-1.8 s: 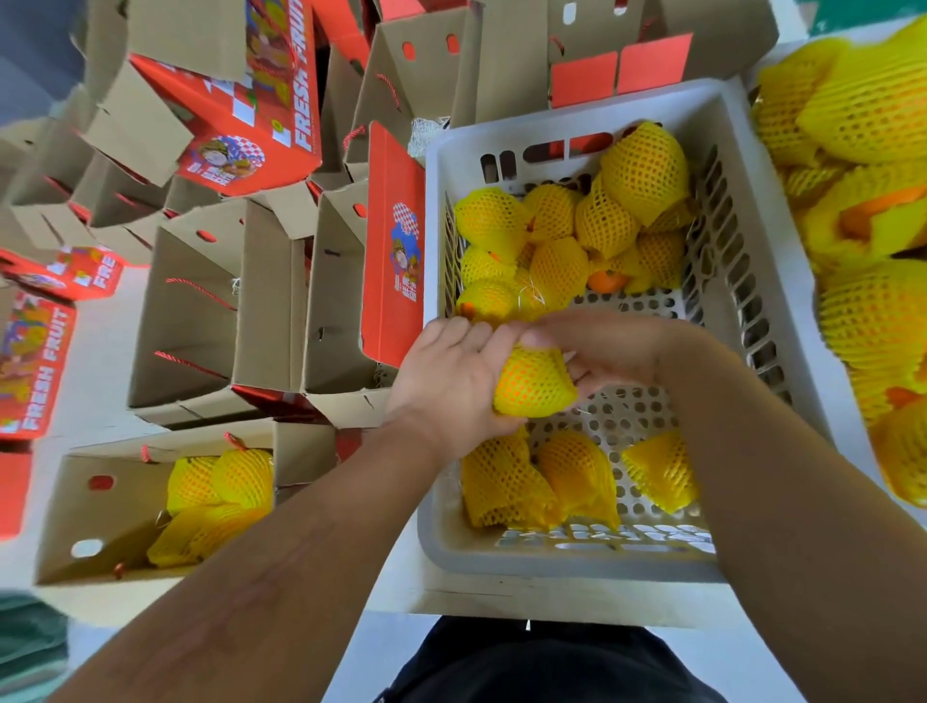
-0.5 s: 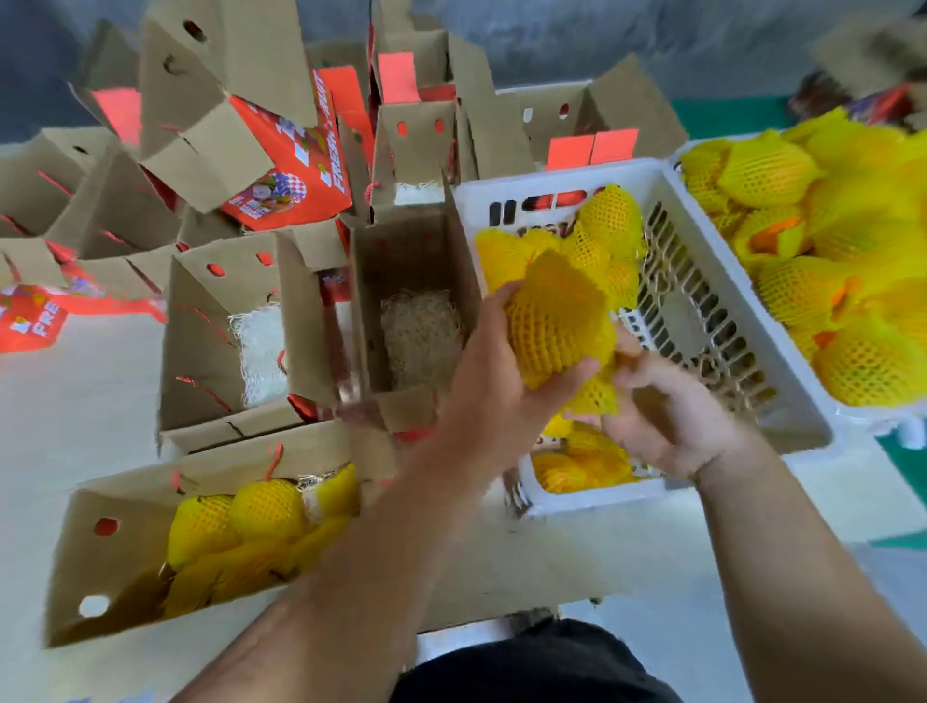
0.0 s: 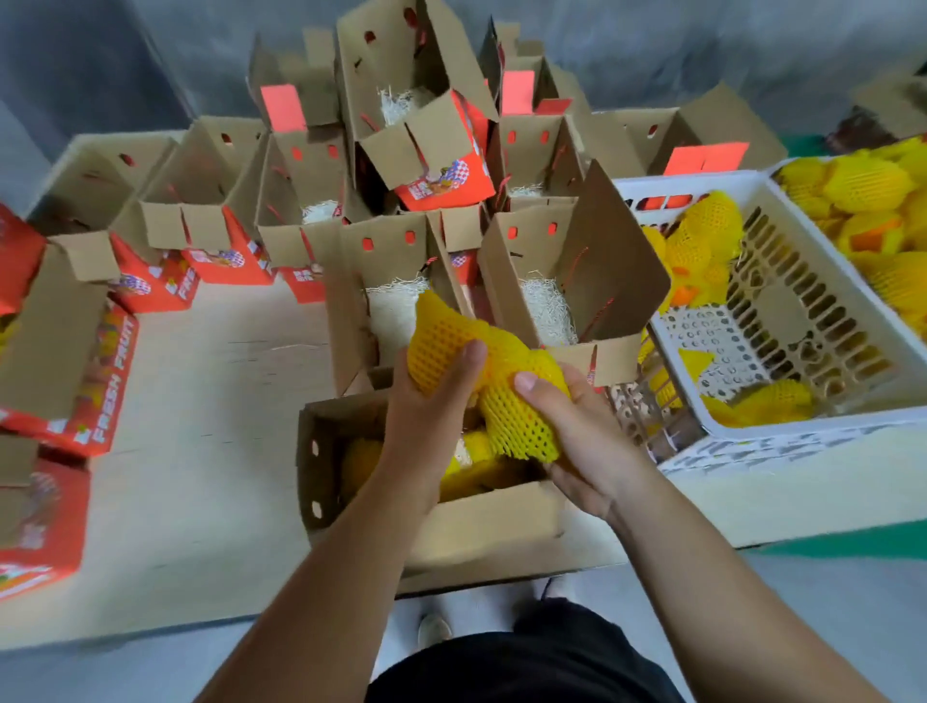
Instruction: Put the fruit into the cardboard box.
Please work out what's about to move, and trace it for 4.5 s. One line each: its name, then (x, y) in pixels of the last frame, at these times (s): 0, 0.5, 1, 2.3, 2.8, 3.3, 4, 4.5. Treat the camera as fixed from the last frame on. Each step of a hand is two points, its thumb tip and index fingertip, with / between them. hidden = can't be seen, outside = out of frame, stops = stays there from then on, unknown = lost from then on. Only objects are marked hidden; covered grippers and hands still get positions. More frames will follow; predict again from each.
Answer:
fruit in yellow foam net: (452, 352) (383, 419) (377, 431) (361, 466) stops
fruit in yellow foam net: (521, 406) (451, 428) (428, 431) (412, 442) stops
fruit in yellow foam net: hidden hidden hidden hidden (672, 388) (723, 306) (712, 303) (717, 296)
left hand: (480, 342)/(455, 335) (390, 400)/(377, 415) (405, 420)/(358, 430) (745, 340)/(744, 340) (688, 321)/(684, 322) (704, 314)/(688, 325) (697, 313)/(690, 313) (729, 302)/(695, 291)
right hand: (515, 377)/(512, 365) (427, 416)/(438, 407) (426, 425)/(437, 420) (741, 352)/(724, 332) (670, 394)/(651, 373) (728, 300)/(677, 310) (723, 303)/(677, 296) (709, 315)/(675, 281)

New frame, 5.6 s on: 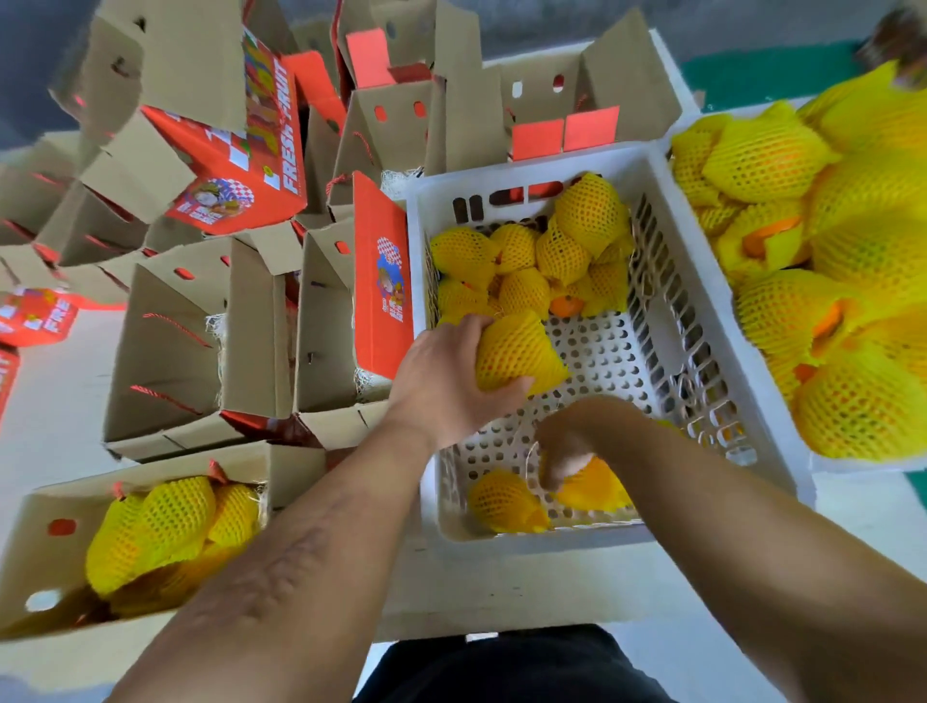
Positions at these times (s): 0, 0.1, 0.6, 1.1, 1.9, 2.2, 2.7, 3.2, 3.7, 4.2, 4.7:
fruit in yellow foam net: (519, 354) (517, 348) (191, 424) (51, 482) (129, 506) (138, 492) (101, 588) (89, 581) (84, 590) (114, 570) (149, 548)
fruit in yellow foam net: (591, 483) (564, 448) (70, 552) outside outside outside stops
left hand: (532, 376)/(493, 323) (527, 374)/(494, 320) (83, 462)/(184, 387) outside/(4, 480) (63, 494)/(120, 484) (14, 473)/(88, 494) (22, 471)/(70, 479) (99, 542)/(138, 515) (78, 530)/(92, 513) (32, 531)/(105, 489) (107, 590)/(113, 536)
right hand: (542, 489)/(545, 453) (526, 440)/(526, 414) (180, 454)/(222, 437) (38, 459)/(89, 460) (112, 491)/(167, 473) (83, 528)/(110, 476) (60, 619)/(53, 590) (31, 637)/(61, 568) (46, 617)/(27, 587) (67, 619)/(64, 579) (171, 532)/(162, 476)

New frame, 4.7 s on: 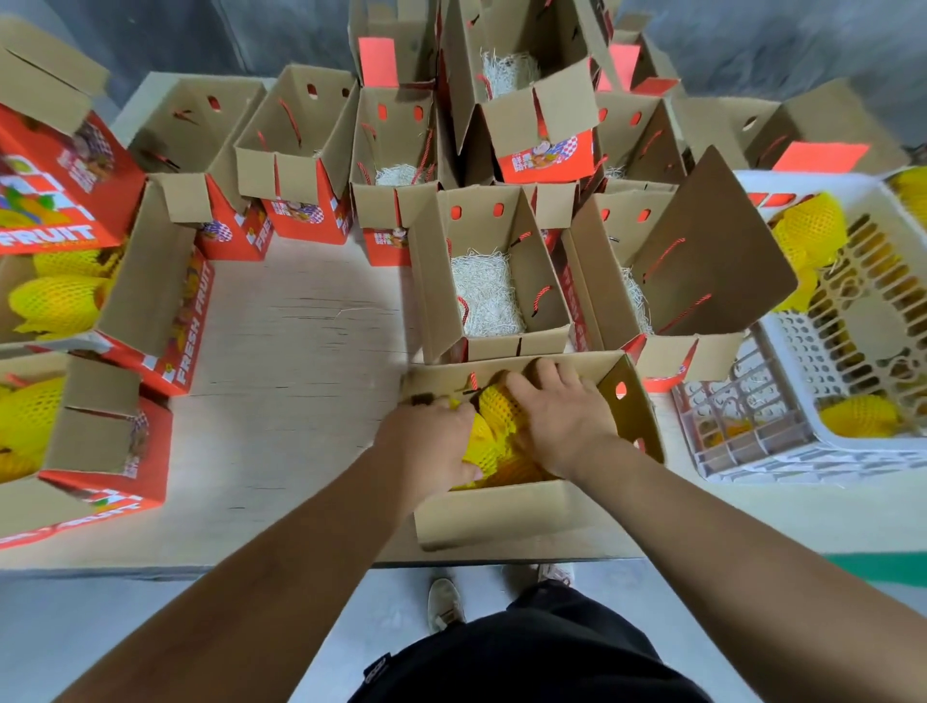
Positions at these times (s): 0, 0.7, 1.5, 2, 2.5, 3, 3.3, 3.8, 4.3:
fruit in yellow foam net: (475, 442) (485, 457) (507, 453) stops
fruit in yellow foam net: (859, 416) (859, 416) (859, 416) (859, 416) (859, 416) (844, 433) (829, 364) (833, 299) (846, 341)
left hand: (481, 465)/(464, 423) (526, 430)/(484, 380) (468, 465)/(452, 408) (475, 406)/(472, 383) (842, 337)/(846, 339) (820, 328)/(815, 336) (871, 339)/(813, 336) (822, 319)/(802, 318) (867, 374)/(821, 303)
right hand: (517, 425)/(508, 375) (498, 396)/(485, 418) (529, 458)/(510, 451) (552, 445)/(524, 427) (848, 341)/(834, 319) (829, 403)/(821, 403) (819, 345)/(803, 362) (828, 280)/(781, 297) (843, 299)/(771, 328)

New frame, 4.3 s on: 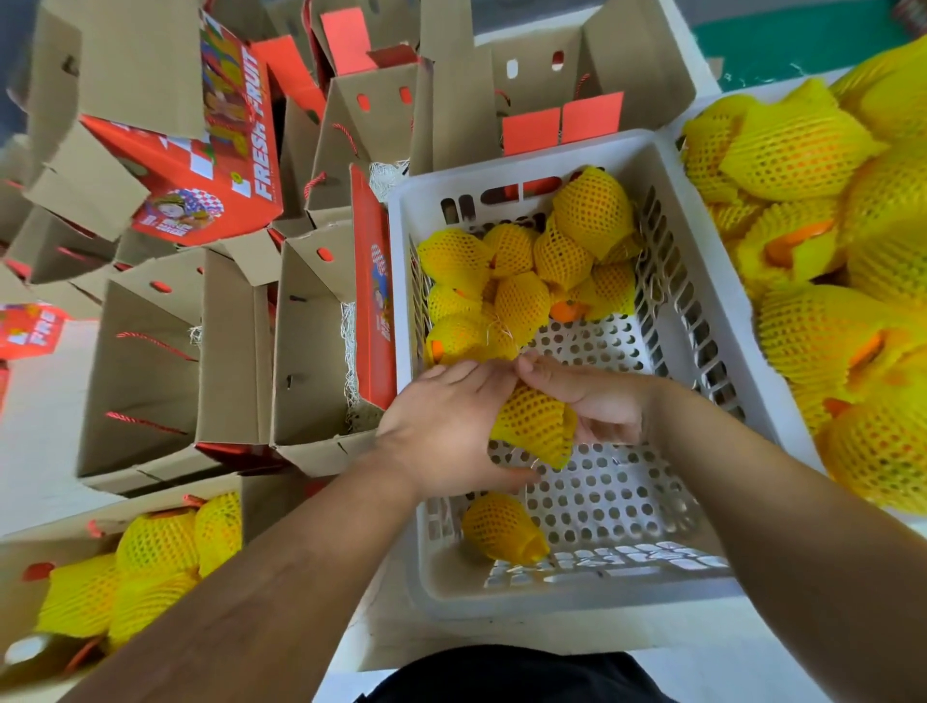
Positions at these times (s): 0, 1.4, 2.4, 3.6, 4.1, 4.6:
fruit in yellow foam net: (533, 420) outside (66, 635) (40, 669) (22, 685) (21, 684)
fruit in yellow foam net: (504, 529) (84, 617) (31, 610) hidden hidden hidden
left hand: (545, 472)/(524, 358) (11, 602)/(58, 530) (65, 650)/(79, 585) (51, 656)/(79, 601) (35, 666)/(66, 609) (31, 670)/(61, 613)
right hand: (513, 367)/(489, 388) (62, 588)/(107, 541) (74, 585)/(72, 577) unknown

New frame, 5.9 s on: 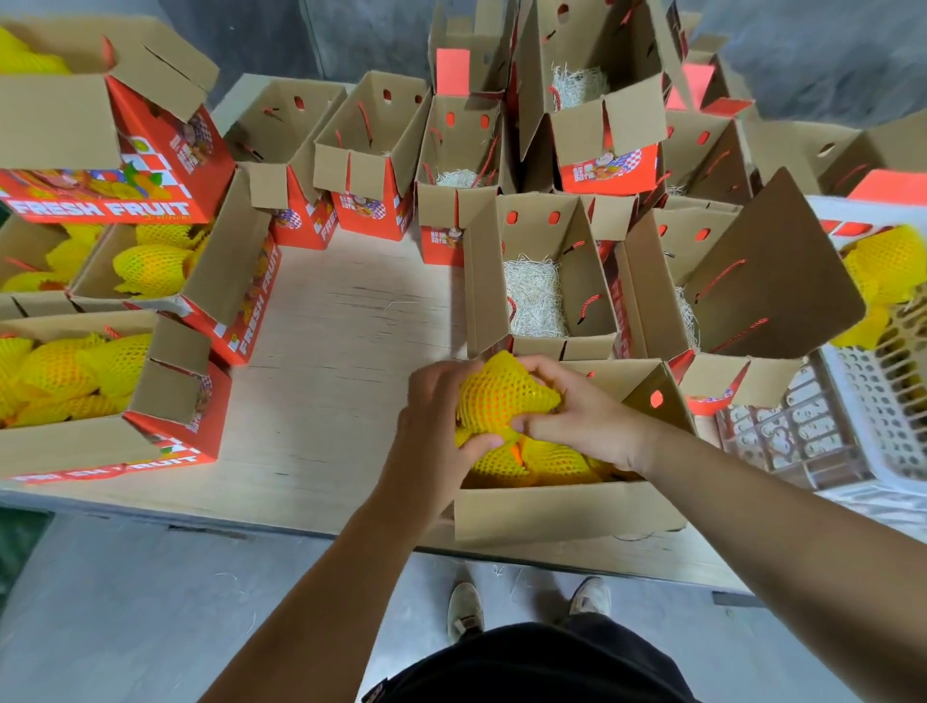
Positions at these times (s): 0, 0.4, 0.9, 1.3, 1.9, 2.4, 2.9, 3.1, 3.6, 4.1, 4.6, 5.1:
fruit in yellow foam net: (504, 396) (530, 401) (584, 384) (483, 401) (509, 404) hidden hidden hidden hidden hidden hidden hidden
fruit in yellow foam net: (891, 262) (891, 262) (891, 262) (891, 262) (891, 262) (891, 262) (891, 262) (891, 262) (891, 259) (843, 297) (830, 296) (833, 286)
left hand: (503, 442)/(479, 369) (504, 399)/(496, 358) (532, 453)/(531, 424) (546, 482)/(511, 495) (718, 340)/(737, 340) outside outside (884, 296)/(862, 287) (824, 292)/(819, 290) (855, 320)/(850, 248) (854, 309)/(826, 269) (865, 303)/(832, 243)
right hand: (514, 424)/(502, 372) (519, 425)/(502, 381) (582, 383)/(564, 367) (488, 436)/(483, 373) (713, 341)/(704, 312) outside outside (911, 300)/(911, 262) (878, 277)/(916, 249) (863, 284)/(831, 267) (860, 308)/(852, 256) (854, 271)/(864, 275)

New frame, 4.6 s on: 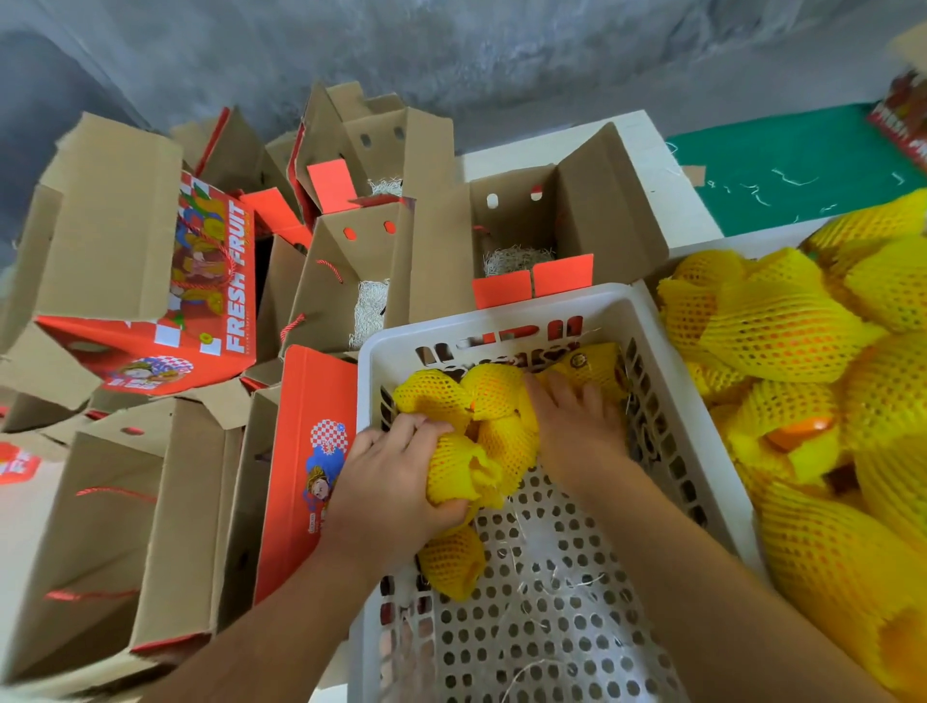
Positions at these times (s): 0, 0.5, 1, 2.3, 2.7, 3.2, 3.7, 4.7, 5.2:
fruit in yellow foam net: (458, 471) (453, 460) (384, 491) outside outside outside outside outside outside
fruit in yellow foam net: (536, 401) (530, 397) (441, 631) outside outside outside outside outside hidden
left hand: (469, 499)/(449, 431) (478, 488)/(440, 399) (362, 512)/(394, 447) outside outside outside outside outside outside
right hand: (554, 436)/(530, 366) (497, 416)/(554, 386) (417, 618)/(410, 556) outside outside outside outside outside outside

